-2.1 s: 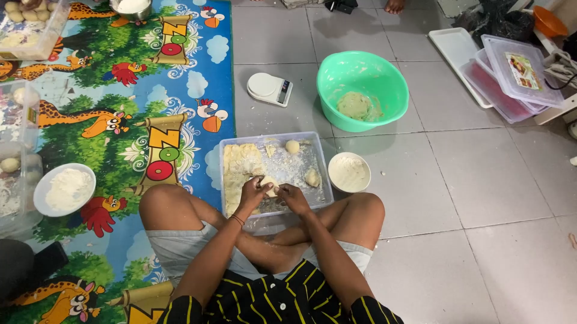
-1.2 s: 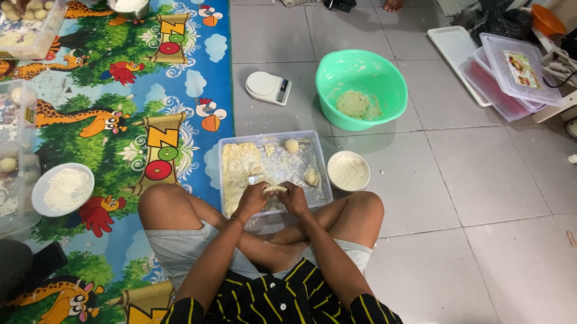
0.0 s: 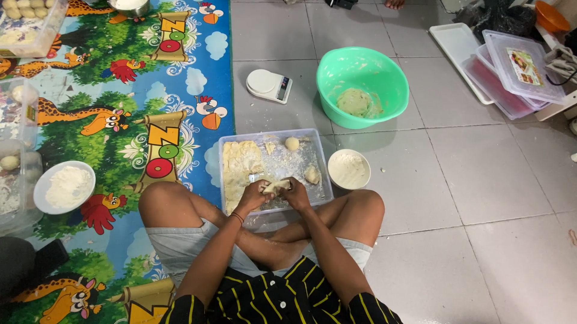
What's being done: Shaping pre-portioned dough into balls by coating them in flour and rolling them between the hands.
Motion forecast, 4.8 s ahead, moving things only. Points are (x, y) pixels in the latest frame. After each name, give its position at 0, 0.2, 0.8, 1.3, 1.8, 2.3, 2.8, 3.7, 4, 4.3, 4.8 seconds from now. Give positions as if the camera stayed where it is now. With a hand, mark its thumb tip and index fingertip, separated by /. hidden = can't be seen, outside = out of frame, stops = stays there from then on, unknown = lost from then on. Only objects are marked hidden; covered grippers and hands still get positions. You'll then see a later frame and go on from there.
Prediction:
left hand: (274, 193)/(269, 183) (273, 195)/(268, 188) (271, 191)/(268, 183) (273, 191)/(269, 182) (274, 192)/(271, 183) (276, 191)/(271, 182) (274, 188)/(271, 184) (274, 183)/(269, 183) (266, 175)/(266, 180) (269, 175)/(271, 178) (271, 176)/(272, 179)
right hand: (280, 188)/(282, 182) (278, 193)/(281, 184) (281, 191)/(281, 184) (277, 191)/(281, 184) (275, 188)/(280, 183) (276, 188)/(278, 181) (278, 186)/(282, 178) (281, 187)/(283, 174) (278, 189)/(276, 177) (275, 190)/(269, 185) (276, 181)/(275, 178)

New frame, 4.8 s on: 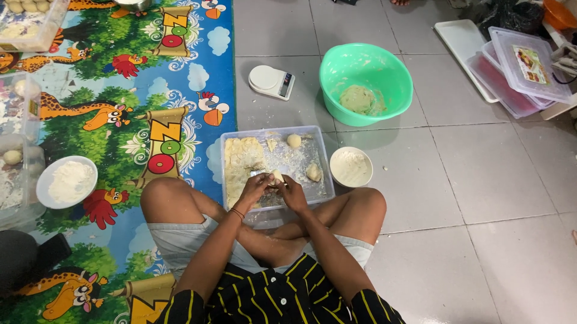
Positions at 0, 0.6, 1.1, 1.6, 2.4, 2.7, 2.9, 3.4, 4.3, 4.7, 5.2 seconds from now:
pale dough piece: (277, 178) (283, 181) (291, 179) (281, 188) (284, 186) (283, 188) (283, 185) (275, 180) stops
left hand: (273, 174)/(274, 177) (280, 183)/(277, 179) (273, 179)/(272, 174) (279, 184)/(277, 183) (264, 170)/(263, 174) (269, 174)/(268, 177) (274, 177)/(273, 180) (276, 180)/(272, 178) (276, 178)/(271, 178) (279, 180)/(277, 186) (272, 183)/(269, 184)
right hand: (278, 179)/(277, 176) (278, 178)/(278, 175) (282, 179)/(284, 175) (278, 190)/(277, 185) (275, 187)/(280, 187) (275, 181)/(280, 192) (276, 180)/(280, 191) (275, 185)/(278, 178) stops

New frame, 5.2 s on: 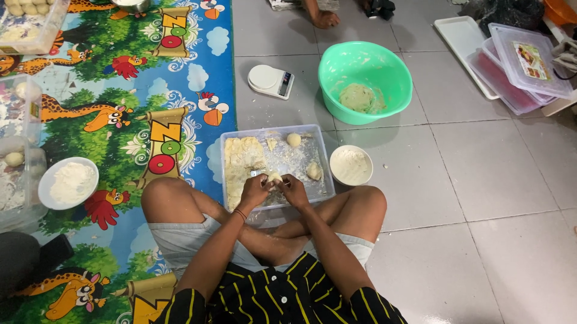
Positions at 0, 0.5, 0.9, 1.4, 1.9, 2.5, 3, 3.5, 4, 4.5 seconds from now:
left hand: (272, 182)/(269, 183) (278, 180)/(277, 182) (274, 181)/(271, 180) (272, 181)/(272, 176) (274, 182)/(272, 177) (272, 179)/(268, 181) (271, 177)/(268, 175) (270, 178)/(269, 178) (273, 179)/(270, 175) (273, 176)/(268, 171)

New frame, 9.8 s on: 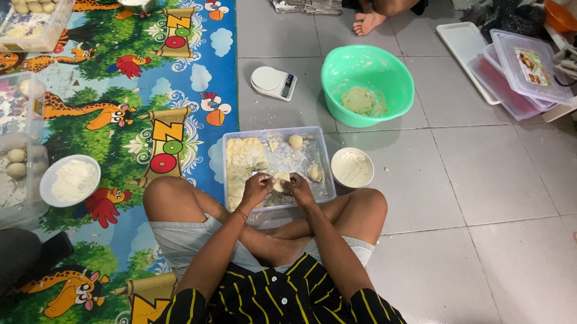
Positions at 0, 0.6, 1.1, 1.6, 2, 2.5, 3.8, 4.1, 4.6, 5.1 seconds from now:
pale dough piece: (280, 180) (280, 182) (282, 181) (279, 178) (278, 181) (280, 177) (258, 178) (253, 183) (254, 181) (258, 170)
left hand: (275, 178)/(271, 179) (274, 177)/(270, 178) (279, 182)/(275, 188) (277, 176)/(273, 183) (275, 180)/(272, 185) (278, 181)/(274, 178) (255, 162)/(257, 165) (248, 158)/(253, 172) (249, 161)/(254, 177) (255, 161)/(256, 165)

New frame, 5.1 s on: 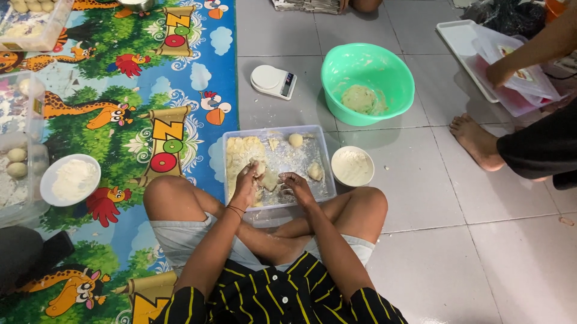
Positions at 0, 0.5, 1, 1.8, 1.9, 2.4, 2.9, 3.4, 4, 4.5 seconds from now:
pale dough piece: (259, 169) (258, 181) (252, 175) (248, 177) (249, 177) (267, 181) (280, 177) (279, 178) (284, 178) (285, 180)
left hand: (256, 160)/(257, 164) (257, 163)/(259, 167) (245, 163)/(248, 166) (240, 158)/(251, 169) (241, 158)/(251, 170) (269, 170)/(265, 165) (280, 179)/(275, 172) (272, 178)/(273, 181) stops

